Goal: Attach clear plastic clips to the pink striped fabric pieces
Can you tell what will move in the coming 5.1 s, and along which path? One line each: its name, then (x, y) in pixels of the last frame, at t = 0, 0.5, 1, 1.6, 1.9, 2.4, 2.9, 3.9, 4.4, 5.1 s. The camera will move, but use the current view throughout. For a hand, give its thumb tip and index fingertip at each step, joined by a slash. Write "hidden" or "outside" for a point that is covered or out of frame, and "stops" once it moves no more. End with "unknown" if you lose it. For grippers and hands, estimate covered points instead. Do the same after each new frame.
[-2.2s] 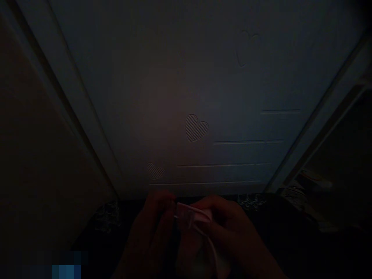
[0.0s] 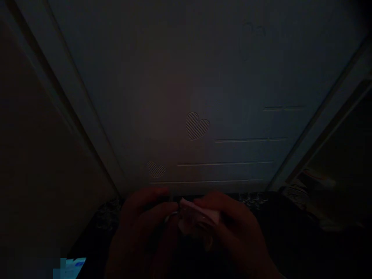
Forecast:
clear plastic clip: (176, 213) (175, 207) (177, 207) (175, 204) (175, 204) (175, 203) (182, 192) (180, 203) (183, 207) (180, 208)
left hand: (162, 218)/(176, 210) (159, 217)/(183, 205) (164, 220)/(187, 214) (171, 215)/(180, 202) (169, 211)/(180, 205) (164, 212)/(173, 212) (143, 207)/(151, 209) (171, 201)/(178, 193) (174, 205)/(179, 192) (165, 196)/(173, 200)
right hand: (199, 214)/(191, 212) (204, 213)/(189, 211) (203, 213)/(191, 211) (200, 209)/(187, 209) (195, 213)/(182, 210) (203, 211)/(187, 209) (198, 201)/(191, 198) (192, 211)/(178, 205) (195, 209)/(189, 209) (198, 210)/(191, 209)

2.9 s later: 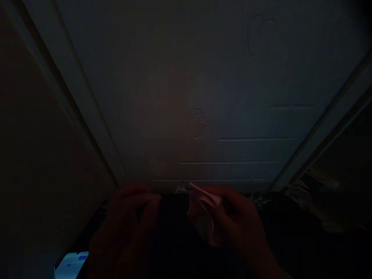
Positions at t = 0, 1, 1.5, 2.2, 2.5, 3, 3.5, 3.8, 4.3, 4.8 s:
pink striped fabric piece: (204, 211) (198, 219) (204, 220) (199, 211) (198, 211) (196, 224) (197, 215) (196, 212) (196, 213) (201, 221)
clear plastic clip: (184, 188) (182, 199) (185, 202) (181, 204) (182, 203) (180, 203) (179, 202) (179, 201) (177, 201) (183, 200)
left hand: (145, 202)/(152, 204) (172, 197)/(180, 189) (175, 201)/(181, 188) (167, 191)/(174, 195) (170, 195)/(176, 188) (168, 202)/(180, 195) (161, 194)/(162, 182) (167, 191)/(171, 189) (169, 195)/(175, 187) (170, 201)/(174, 195)
right hand: (200, 197)/(193, 194) (193, 207)/(180, 201) (197, 205)/(191, 205) (199, 206)/(192, 205) (198, 207)/(188, 198) (188, 207)/(181, 216) (191, 210)/(187, 205) (191, 206)/(185, 203) (192, 207)/(188, 202) (194, 210)/(192, 206)

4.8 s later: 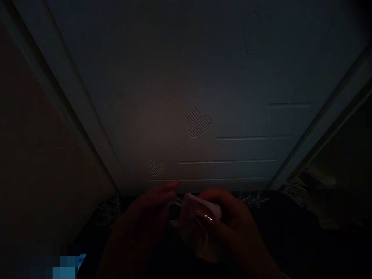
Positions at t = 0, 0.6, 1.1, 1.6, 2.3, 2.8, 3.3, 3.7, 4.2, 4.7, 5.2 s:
pink striped fabric piece: (199, 223) (200, 221) (200, 229) (201, 228) (202, 234) (219, 234) (227, 215) (220, 208) (208, 213) (193, 213) (195, 207)
clear plastic clip: (180, 203) (178, 206) (178, 206) (177, 207) (184, 209) (192, 218) (199, 216) (201, 210) (207, 198) (193, 206) (192, 208)
left hand: (168, 204)/(172, 198) (170, 199)/(173, 194) (169, 206)/(178, 193) (163, 195)/(167, 187) (168, 208)/(178, 197) (183, 230)/(187, 220) (200, 233)/(209, 217) (196, 229)/(206, 210) (196, 232)/(205, 206) (196, 239)/(183, 190) (195, 223)/(190, 199)
right hand: (192, 213)/(190, 208) (190, 214)/(195, 216) (191, 215)/(195, 211) (189, 217)/(195, 215) (193, 219)/(194, 210) (206, 205)/(205, 211) (226, 185)/(201, 200) (210, 191)/(195, 194) (201, 204)/(187, 188) (185, 213)/(177, 208) (188, 212)/(181, 184)

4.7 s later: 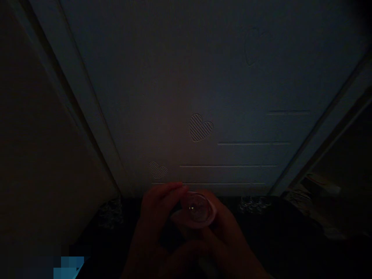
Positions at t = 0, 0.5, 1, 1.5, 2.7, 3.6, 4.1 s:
pink striped fabric piece: (196, 215) (198, 210) (202, 212) (201, 221) (199, 222) (200, 215) (205, 206)
clear plastic clip: (196, 208) (195, 210) (188, 208) (181, 204) (188, 214) (194, 225) (197, 219)
left hand: (200, 240)/(187, 192) (198, 225)/(193, 201) (193, 218)/(190, 201) (179, 207)/(173, 194) (188, 223)/(184, 213) (203, 244)/(194, 224) (200, 234)/(194, 220)
right hand: (188, 215)/(180, 209) (190, 214)/(184, 187) (189, 211)/(185, 195) (180, 215)/(187, 212) (178, 223)/(180, 227) (186, 215)/(178, 210) (194, 208)/(192, 182)

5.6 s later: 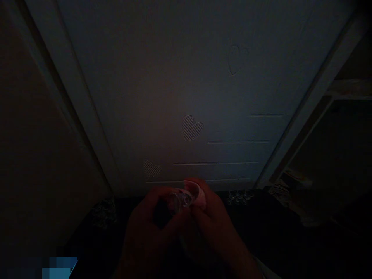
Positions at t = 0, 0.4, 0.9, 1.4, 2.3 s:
pink striped fabric piece: (195, 206) (188, 213) (183, 202) (186, 202) (226, 274)
clear plastic clip: (183, 200) (181, 207) (175, 194) (179, 191) (192, 198)
left hand: (181, 205)/(178, 197) (182, 212)/(183, 206) (173, 198)/(175, 188) (174, 196)/(175, 183) (184, 218)/(186, 184)
right hand: (187, 197)/(177, 189) (179, 204)/(171, 201) (174, 198)/(167, 194) (182, 189)/(181, 178) (205, 212)/(199, 171)

